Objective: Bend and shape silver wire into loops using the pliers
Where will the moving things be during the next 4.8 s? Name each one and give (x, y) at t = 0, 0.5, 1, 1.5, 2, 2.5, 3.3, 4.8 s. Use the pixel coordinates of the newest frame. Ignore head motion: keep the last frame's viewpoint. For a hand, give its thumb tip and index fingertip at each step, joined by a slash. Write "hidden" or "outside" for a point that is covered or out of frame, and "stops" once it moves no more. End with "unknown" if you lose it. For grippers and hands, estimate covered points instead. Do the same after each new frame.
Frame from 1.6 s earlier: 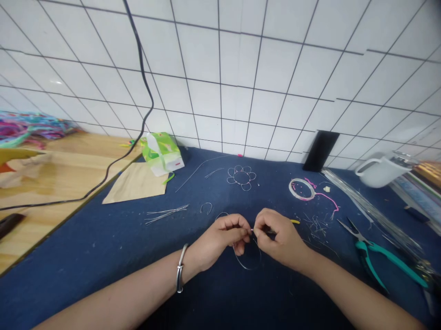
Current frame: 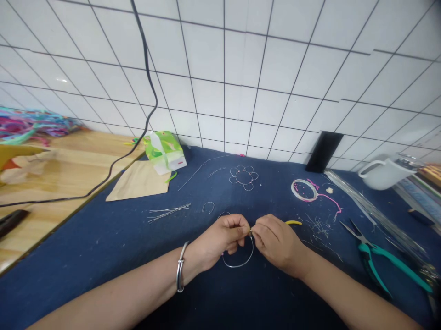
silver wire with looped ends: (240, 249) (244, 247) (244, 250) (243, 249) (242, 253) (243, 251) (254, 239) (247, 249)
left hand: (249, 232)/(247, 236) (249, 225)/(249, 232) (251, 231)/(248, 236) (249, 229)/(246, 235) (248, 231)/(247, 237) (250, 232)/(247, 238) (254, 229)/(251, 237) (238, 233)/(248, 240)

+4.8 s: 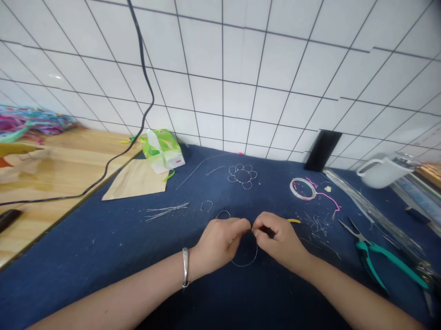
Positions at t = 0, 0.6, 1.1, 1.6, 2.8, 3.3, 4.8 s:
silver wire with looped ends: (246, 247) (245, 245) (245, 246) (245, 248) (246, 235) (245, 240) (247, 237)
left hand: (237, 232)/(247, 239) (244, 228)/(246, 234) (244, 228)/(245, 235) (245, 231)/(245, 236) (243, 222)/(245, 228) (242, 224)/(246, 230) (247, 222)/(248, 228)
right hand: (260, 232)/(260, 237) (257, 228)/(257, 235) (257, 228)/(258, 234) (261, 233)/(261, 239) (258, 223)/(254, 229) (260, 228)/(255, 233) (262, 228)/(259, 234)

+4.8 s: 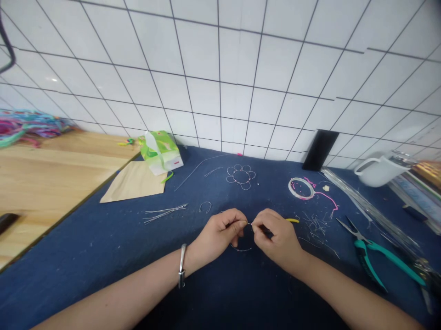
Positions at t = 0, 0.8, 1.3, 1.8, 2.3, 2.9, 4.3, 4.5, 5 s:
silver wire with looped ends: (245, 237) (245, 243) (241, 248) (246, 245) (242, 251) (243, 248) (245, 251) (245, 251) (246, 254)
left hand: (245, 222)/(246, 228) (244, 225)/(245, 233) (243, 228)/(243, 236) (247, 223)/(246, 230) (250, 230)/(246, 237) (250, 227)/(244, 234) (248, 226)/(248, 235) (248, 226)/(248, 235) (250, 230)/(248, 238)

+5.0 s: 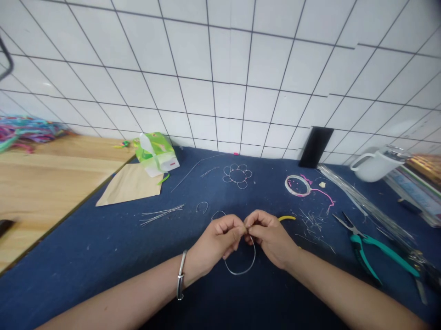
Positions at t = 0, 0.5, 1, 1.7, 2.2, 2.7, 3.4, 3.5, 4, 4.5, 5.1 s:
silver wire with looped ends: (241, 252) (240, 245) (240, 246) (242, 244) (242, 241) (237, 243) stops
left hand: (245, 228)/(244, 236) (236, 228)/(237, 234) (239, 228)/(245, 234) (240, 233)/(248, 236) (244, 224)/(243, 233) (240, 220)/(238, 228) (240, 225)/(237, 233) (239, 225)/(236, 232) (239, 221)/(237, 230) (238, 223)/(236, 231) (239, 225)/(237, 232)
right hand: (250, 231)/(252, 228) (254, 224)/(250, 228) (257, 226)/(255, 231) (255, 231)/(254, 237) (250, 224)/(247, 228) (252, 225)/(250, 231) (250, 226)/(250, 233) (251, 231)/(248, 237) (248, 228)/(245, 225) (253, 228)/(247, 231) (252, 232)/(247, 233)

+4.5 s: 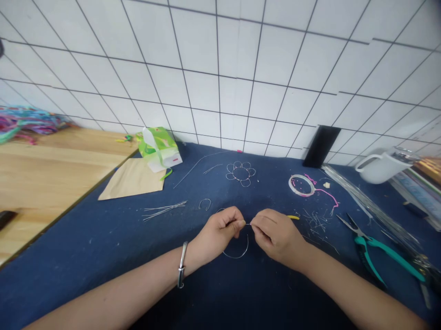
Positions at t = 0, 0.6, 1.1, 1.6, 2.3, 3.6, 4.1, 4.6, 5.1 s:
silver wire with looped ends: (238, 241) (239, 243) (239, 244) (238, 243) (241, 237) (251, 218) (247, 213) (249, 207) (243, 222)
left hand: (243, 222)/(241, 230) (244, 223)/(242, 231) (245, 224)/(243, 232) (244, 224)/(242, 232) (242, 214)/(245, 223) (240, 218)/(248, 219) (239, 214)/(245, 218) (232, 211)/(237, 216) (217, 236)/(221, 236)
right hand: (258, 227)/(252, 230) (257, 231)/(252, 232) (255, 229)/(258, 237) (254, 230)/(251, 234) (256, 221)/(254, 225) (266, 210)/(266, 216) (270, 206)/(272, 211) (275, 204)/(276, 207) (268, 216)/(269, 220)

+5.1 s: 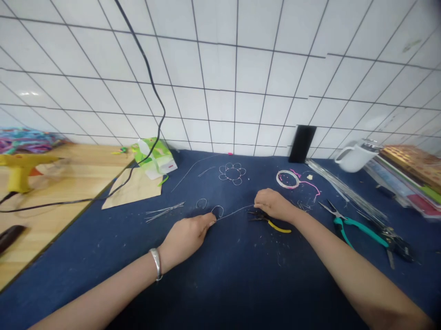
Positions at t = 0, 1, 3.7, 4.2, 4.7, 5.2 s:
silver wire with looped ends: (234, 212) (231, 213) (224, 214) stops
long slightly curved silver wire: (196, 162) (196, 162) (196, 162) (196, 162) (191, 161) (207, 180)
left hand: (213, 226)/(216, 226) (202, 221)/(209, 225) (214, 230)/(204, 234) (184, 180)/(178, 178) (182, 175)/(180, 176) (191, 195)/(189, 195)

